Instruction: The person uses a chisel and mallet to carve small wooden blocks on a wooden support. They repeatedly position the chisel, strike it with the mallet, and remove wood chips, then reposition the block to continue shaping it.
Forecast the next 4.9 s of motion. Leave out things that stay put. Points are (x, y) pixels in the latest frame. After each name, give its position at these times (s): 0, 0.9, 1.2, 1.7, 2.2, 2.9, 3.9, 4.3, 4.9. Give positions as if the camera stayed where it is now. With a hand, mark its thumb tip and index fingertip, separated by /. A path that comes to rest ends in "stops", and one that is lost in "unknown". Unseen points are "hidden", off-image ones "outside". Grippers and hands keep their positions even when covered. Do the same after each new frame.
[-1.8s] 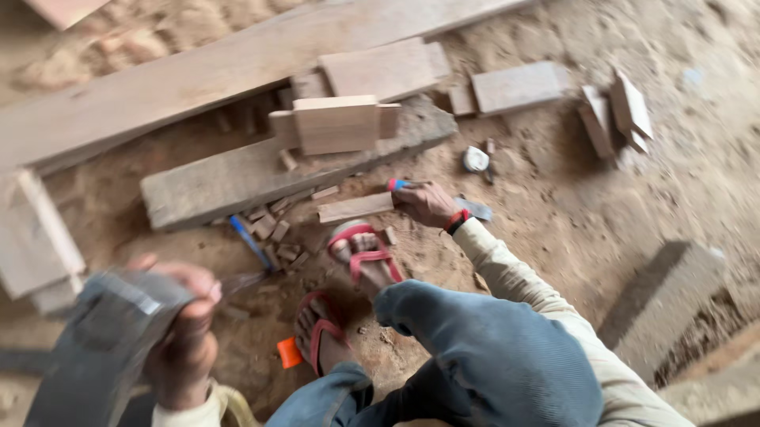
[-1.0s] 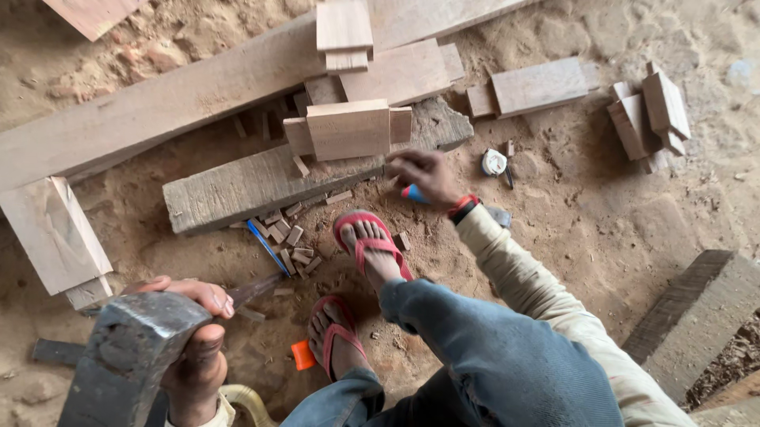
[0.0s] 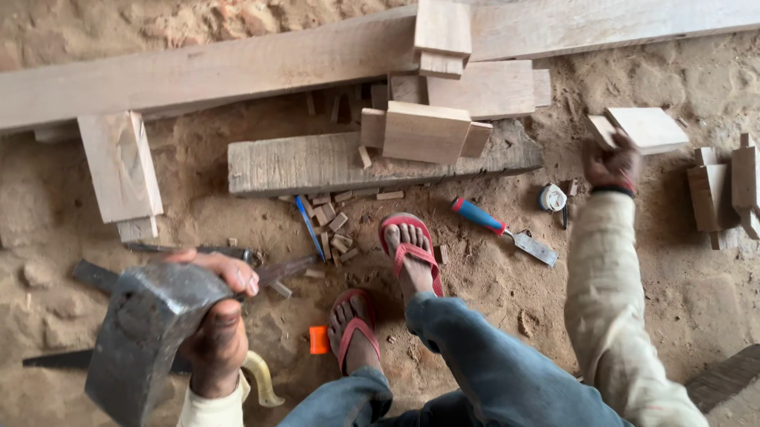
steel adze hammer with wooden handle: (148, 332) (145, 340) (158, 338) (146, 341) (165, 345) (176, 341) (181, 358) (184, 353) (270, 228)
chisel with blue and red handle: (501, 229) (501, 229) (501, 229) (501, 229) (501, 229) (480, 197) (359, 163) (363, 169) hidden
wooden block with tenons: (641, 130) (403, 211) (406, 230) (418, 229) (444, 235) stops
left hand: (230, 308)/(187, 258) (224, 300)/(187, 253) (243, 294)/(199, 248) (235, 301)/(192, 250) (261, 302)/(226, 268) (272, 298)/(226, 253) (269, 338)/(220, 271) (276, 333)/(225, 269) (378, 245)/(349, 175)
right hand: (638, 114)/(622, 111) (450, 245)/(442, 212) (451, 236)/(443, 213) (469, 239)/(456, 215) (470, 219)/(457, 194) (473, 207)/(455, 185) (339, 146)/(337, 133) (344, 164)/(350, 155) (360, 199)/(364, 173)

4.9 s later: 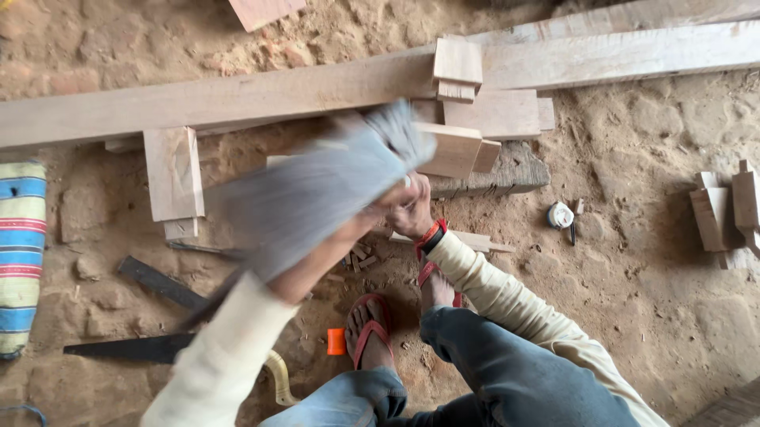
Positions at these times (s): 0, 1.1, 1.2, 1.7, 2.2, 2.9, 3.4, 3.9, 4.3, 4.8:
steel adze hammer with wooden handle: (318, 196) (255, 163) (365, 184) (352, 185) (337, 194) (272, 259) (251, 279) (254, 268) (271, 274) (280, 265)
chisel with blue and red handle: hidden (401, 194) (403, 195) (415, 198) (407, 198) (403, 159) (400, 188) (372, 191) (312, 157) (299, 168)
left hand: (407, 216)/(385, 156) (378, 158)/(361, 105) (413, 203)/(390, 170) (409, 207)/(392, 163) (414, 194)/(397, 162) (366, 254)/(335, 206) (336, 269)/(320, 245) (327, 263)/(305, 244) (331, 248)/(307, 228) (327, 245)/(334, 246)
right hand: (384, 204)/(389, 179) (377, 203)/(392, 175) (375, 215)/(388, 171) (377, 209)/(388, 168) (367, 209)/(383, 181) (377, 150)/(384, 146) (352, 201)/(358, 188) (355, 221)/(357, 201) (291, 184)/(301, 164) (288, 195)/(292, 177)

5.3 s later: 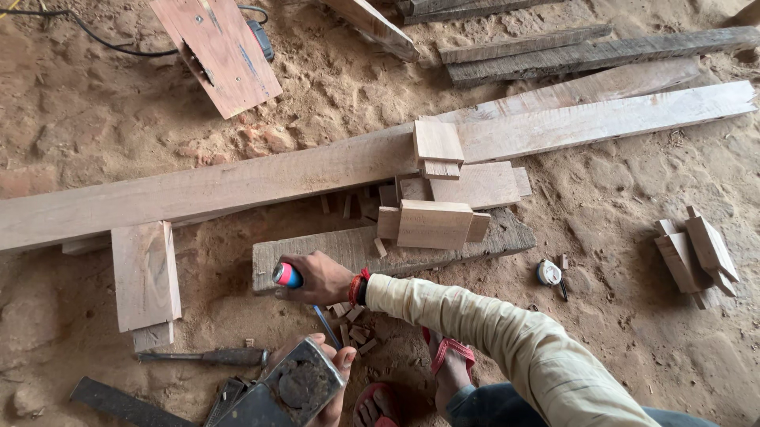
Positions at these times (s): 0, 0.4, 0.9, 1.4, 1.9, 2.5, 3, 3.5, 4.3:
steel adze hammer with wooden handle: (291, 389) (282, 389) outside (122, 419) (118, 396) (115, 377) (184, 354) outside (146, 424)
chisel with blue and red handle: (299, 279) (290, 284) (282, 293) (283, 295) (279, 303) (288, 306) (292, 289) (494, 293) (508, 306)
wooden block with tenons: (438, 319) (438, 319) (438, 319) (438, 319) (438, 319) (438, 319) (438, 319) (438, 319) (435, 297)
left hand: (342, 349)/(329, 353) (338, 352)/(316, 347) (258, 375)/(298, 384) (218, 397)/(199, 373) (224, 386)/(168, 344) (213, 353)/(181, 337) (263, 346)/(242, 343) (293, 357)/(265, 343) (251, 351)/(207, 346)
right hand: (277, 297)/(286, 275) (269, 303)/(278, 282) (265, 310)/(268, 283) (263, 315)/(268, 287) (265, 321)/(264, 292) (271, 321)/(271, 300) (280, 315)/(281, 305) (484, 321)/(478, 294) (459, 292)/(448, 266)

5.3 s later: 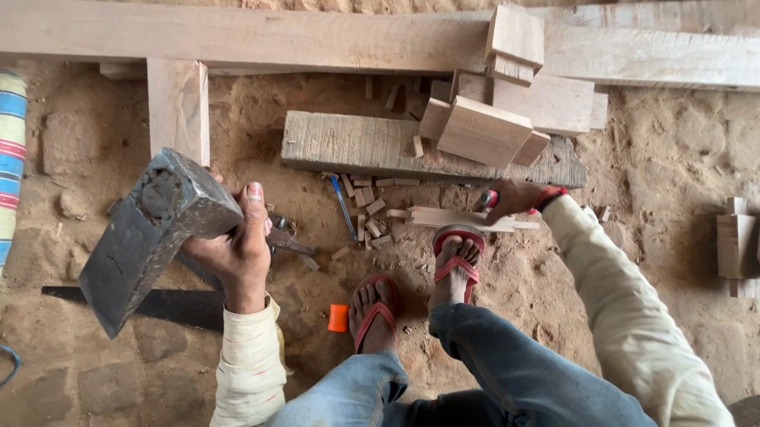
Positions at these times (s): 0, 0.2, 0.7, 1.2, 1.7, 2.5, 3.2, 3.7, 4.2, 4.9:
steel adze hammer with wooden handle: (152, 235) (155, 231) (151, 227) (143, 224) (146, 225) (172, 280) (217, 278) (256, 256) (375, 198) (241, 283)
chisel with blue and red handle: (505, 202) (552, 199) (549, 226) (549, 226) (550, 229) (469, 152) (411, 160) (420, 200) (442, 207) (426, 212)
wooden block with tenons: (461, 219) (459, 219) (457, 224) (455, 228) (454, 228) (487, 230) stops
left hand: (252, 191)/(217, 176) (251, 187)/(219, 176) (248, 184)/(218, 172) (238, 180)/(210, 169) (241, 178)/(210, 173) (268, 218)/(229, 205) (315, 227)/(290, 214) (349, 226)/(343, 208) (406, 230)/(394, 200) (386, 245)/(396, 224)
right hand: (482, 227)/(472, 209) (499, 237)/(489, 214) (501, 241)/(493, 225) (503, 240)/(493, 226) (498, 242)/(491, 230) (458, 150)/(452, 141) (375, 159)/(396, 162) (399, 219)/(407, 209) (414, 223)/(402, 180) (400, 234)/(401, 177)

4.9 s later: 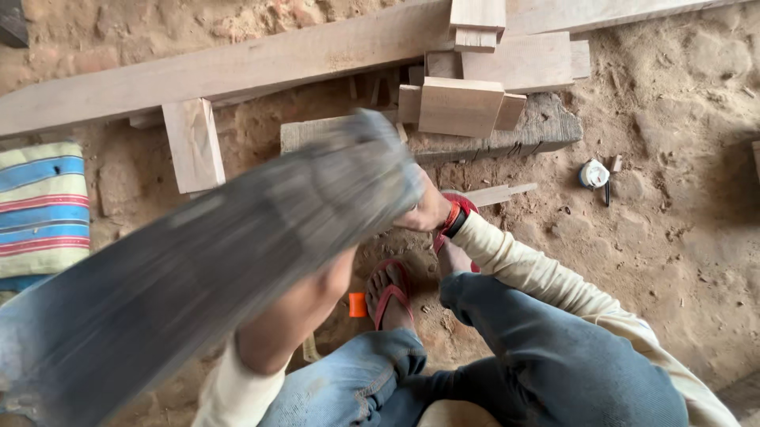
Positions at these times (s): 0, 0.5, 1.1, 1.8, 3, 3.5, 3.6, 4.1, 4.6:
steel adze hammer with wooden handle: (220, 267) (223, 238) (219, 238) (352, 194) (226, 276) (213, 281) (213, 278) (230, 278) (174, 310)
chisel with blue and red handle: (415, 193) (407, 198) (411, 200) hidden (329, 194) (328, 212) (328, 215) (327, 238) (324, 188)
left hand: (347, 221)/(351, 201) (352, 226)/(345, 202) (355, 222)/(356, 202) (366, 226)/(360, 210) (302, 216)/(292, 218) (280, 218)/(269, 229) (281, 217)/(271, 224) (283, 281)/(277, 294) (251, 268)/(229, 272)
right hand: (395, 217)/(385, 164) (394, 220)/(385, 196) (406, 219)/(397, 185) (403, 223)/(405, 173) (298, 210)/(287, 181) (300, 235)/(291, 214) (303, 237)/(295, 220) (325, 256)/(300, 243) (338, 203)/(299, 178)

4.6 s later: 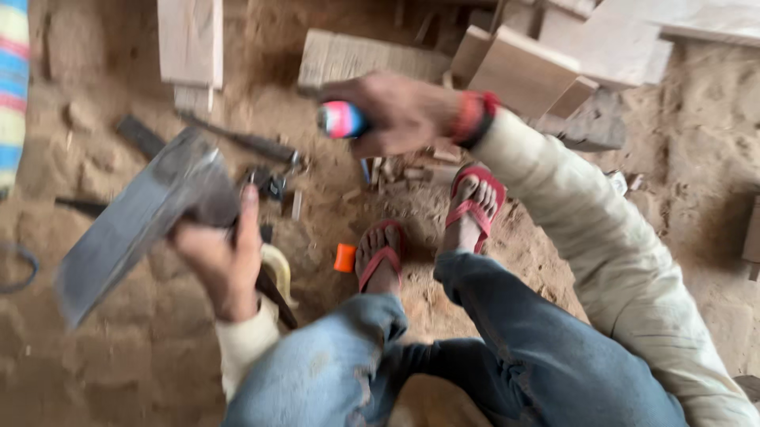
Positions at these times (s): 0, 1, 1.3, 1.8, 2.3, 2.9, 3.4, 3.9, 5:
steel adze hammer with wooden handle: (145, 219) (189, 236) (182, 237) (183, 237) (176, 239) (172, 243) (172, 243) (189, 243) (241, 216)
chisel with blue and red handle: (356, 121) (555, 180) (540, 169) (481, 133) (471, 135) (433, 104) (426, 105) (437, 155) (433, 163)
wooden block with tenons: (457, 176) (513, 151) (527, 121) (440, 171) (436, 173) (452, 174) stops
left hand: (248, 192)/(220, 189) (289, 169)/(268, 176) (284, 172)/(262, 179) (284, 171)/(265, 181) (273, 175)/(250, 183) (274, 178)/(246, 183) (274, 179)/(241, 182) (298, 194)/(275, 176) (379, 160)/(391, 123)
right hand: (369, 143)/(328, 100) (529, 167)/(551, 153) (525, 161)/(525, 141) (436, 177)/(419, 178) (432, 187)/(410, 186) (400, 90)/(413, 88) (391, 102)/(409, 103) (400, 171)/(423, 159) (410, 183)/(414, 159)

